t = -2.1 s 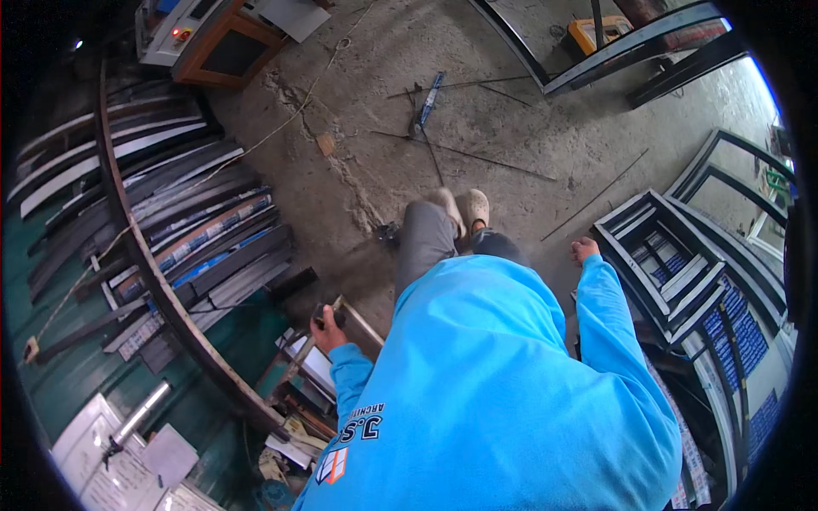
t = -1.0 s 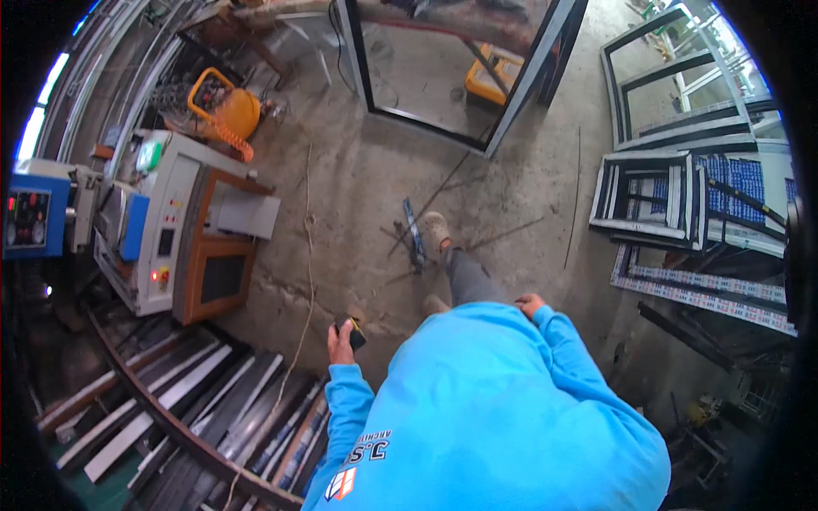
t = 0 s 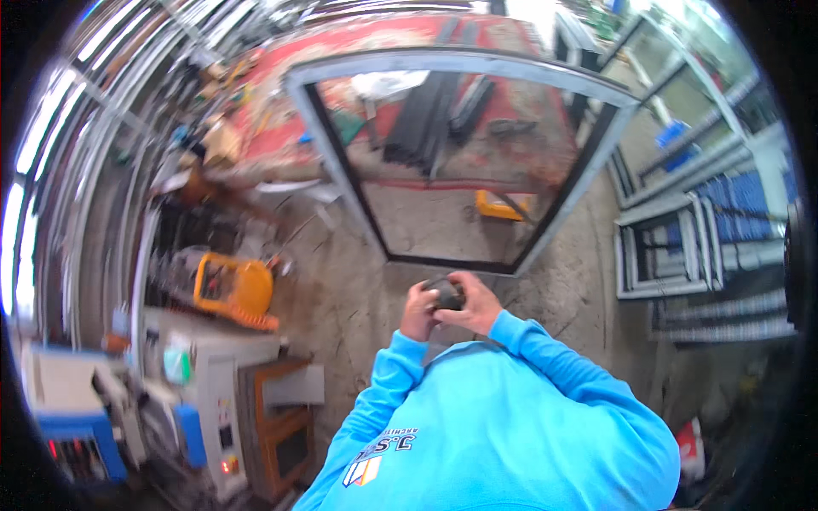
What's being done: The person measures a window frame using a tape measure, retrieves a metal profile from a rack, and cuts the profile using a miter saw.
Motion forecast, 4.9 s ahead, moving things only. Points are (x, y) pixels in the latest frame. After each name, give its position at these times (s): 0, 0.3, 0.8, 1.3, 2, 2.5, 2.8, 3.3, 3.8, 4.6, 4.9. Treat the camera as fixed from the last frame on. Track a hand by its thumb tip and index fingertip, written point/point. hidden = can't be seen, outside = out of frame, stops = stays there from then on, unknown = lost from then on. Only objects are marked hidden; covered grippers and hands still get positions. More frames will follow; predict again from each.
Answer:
yellow and black tape measure: (444, 295) (460, 244) (549, 219) (555, 204) (591, 215) (652, 208) (648, 200) (679, 182) (699, 175) (706, 227) (690, 240)
left hand: (431, 293)/(435, 282) (448, 236)/(464, 242) (540, 214)/(538, 218) (548, 201)/(549, 201) (530, 179)/(524, 175) (363, 132)/(366, 136) (458, 132)/(461, 135) (451, 100)/(454, 102) (402, 86)/(405, 86) (389, 84)/(392, 80) (383, 88)/(381, 85)
right hand: (442, 318)/(454, 275) (447, 256)/(468, 227) (546, 224)/(553, 205) (569, 198)/(565, 184) (586, 227)/(584, 193) (643, 222)/(642, 203) (640, 210)/(639, 191) (670, 191)/(668, 166) (690, 188)/(689, 164) (693, 246)/(696, 237) (679, 251)/(682, 242)

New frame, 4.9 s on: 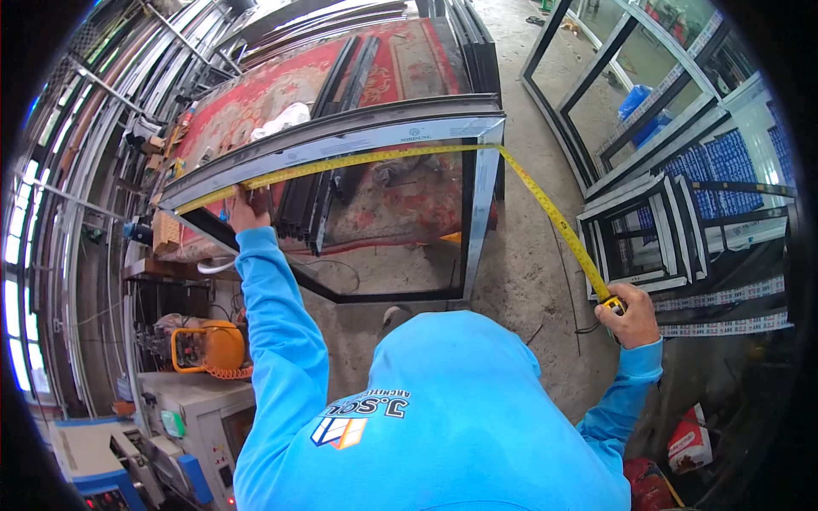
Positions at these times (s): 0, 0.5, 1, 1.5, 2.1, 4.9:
yellow and black tape measure: (613, 305) (602, 316) (591, 329) (587, 335) (586, 337) (582, 331)
right hand: (604, 311)/(614, 293) (591, 317)/(605, 298) (581, 328)/(595, 312) (576, 335)/(590, 318) (573, 336)/(587, 320) unknown

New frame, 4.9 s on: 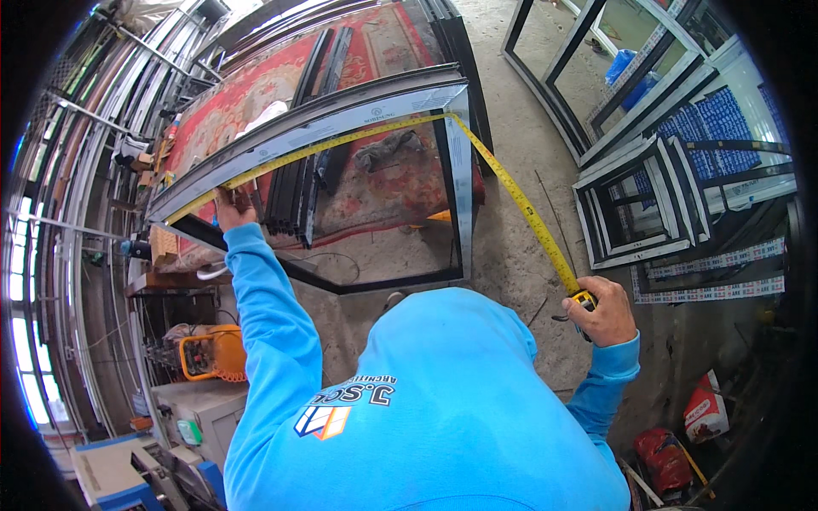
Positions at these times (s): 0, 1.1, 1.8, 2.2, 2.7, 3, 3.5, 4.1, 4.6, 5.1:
yellow and black tape measure: (583, 301) (588, 300) (589, 308) (587, 309) (585, 311) (586, 312) (587, 309) (581, 305) (545, 275) (445, 270)
left hand: (214, 189)/(220, 181) (214, 189)/(220, 182) (213, 190)/(218, 180) (214, 190)/(219, 181) (213, 189)/(219, 181) (213, 190)/(218, 180) (215, 188)/(219, 181) (214, 190)/(219, 182) (232, 255)/(237, 251) (315, 338)/(325, 341)

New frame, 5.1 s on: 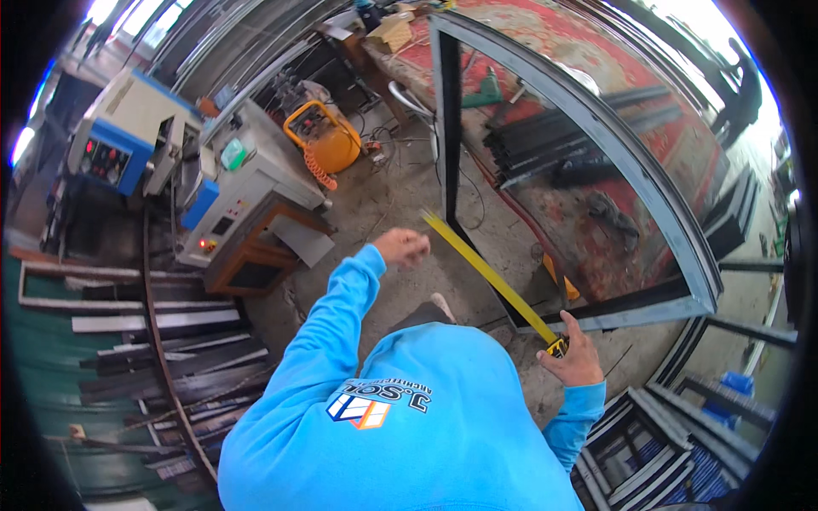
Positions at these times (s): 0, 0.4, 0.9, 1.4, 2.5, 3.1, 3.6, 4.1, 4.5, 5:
yellow and black tape measure: (559, 347) (544, 340) (456, 292) (366, 184) (407, 67) (252, 103) stops
left hand: (422, 242)/(423, 251) (377, 353)/(374, 368) (327, 295)/(349, 304) (333, 338)/(339, 344) (307, 259)/(309, 264) (118, 161)/(111, 147) (161, 175)/(155, 172) (214, 153)/(215, 151) (234, 96)/(233, 91) (261, 107)/(259, 103)
right hand: (544, 357)/(568, 314) (522, 344)/(543, 304) (422, 296)/(444, 261) (371, 200)/(377, 174) (432, 78)/(437, 70) (309, 79)/(300, 74) (286, 109)/(271, 110) (320, 132)/(308, 132) (350, 159)/(341, 159) (351, 172)/(347, 166)

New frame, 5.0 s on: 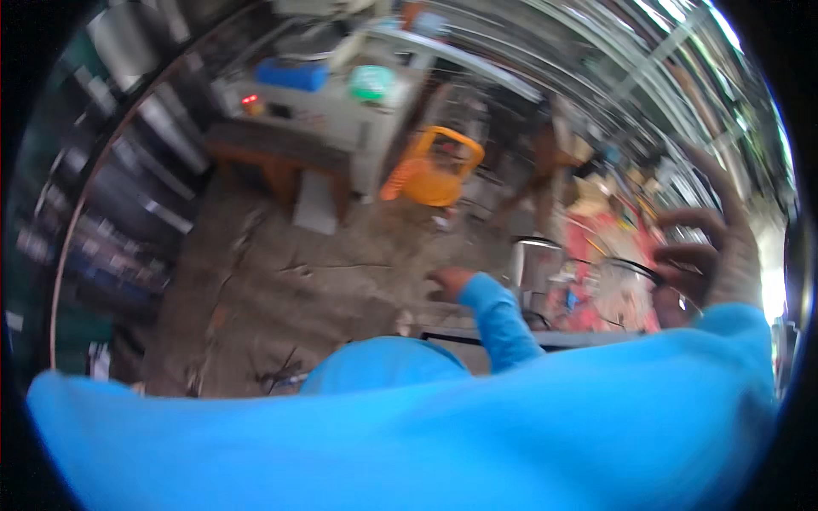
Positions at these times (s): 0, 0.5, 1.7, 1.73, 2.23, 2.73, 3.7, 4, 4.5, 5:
left hand: (551, 365)/(552, 334) (516, 333)/(509, 308) (226, 314)/(221, 298) (214, 322)/(209, 306) (116, 487)/(108, 470) unknown
right hand: (439, 300)/(440, 279) (435, 292)/(434, 272) (330, 270)/(330, 263) (318, 272)/(318, 266) (174, 367)/(159, 299) outside unknown

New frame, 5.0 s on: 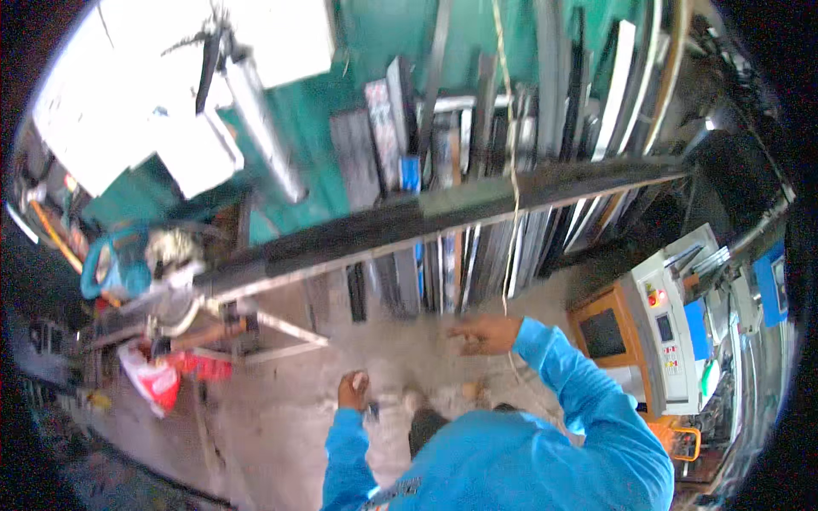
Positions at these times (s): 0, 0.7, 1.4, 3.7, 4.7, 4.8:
left hand: (356, 373)/(360, 371) (352, 242)/(333, 227) (386, 233)/(370, 218) (434, 245)/(412, 206) (415, 225)/(397, 208) (413, 222)/(396, 206)
right hand: (461, 354)/(452, 333) (517, 82)/(514, 83) outside (528, 43)/(531, 33) (520, 237)/(520, 231) (514, 239)/(511, 230)

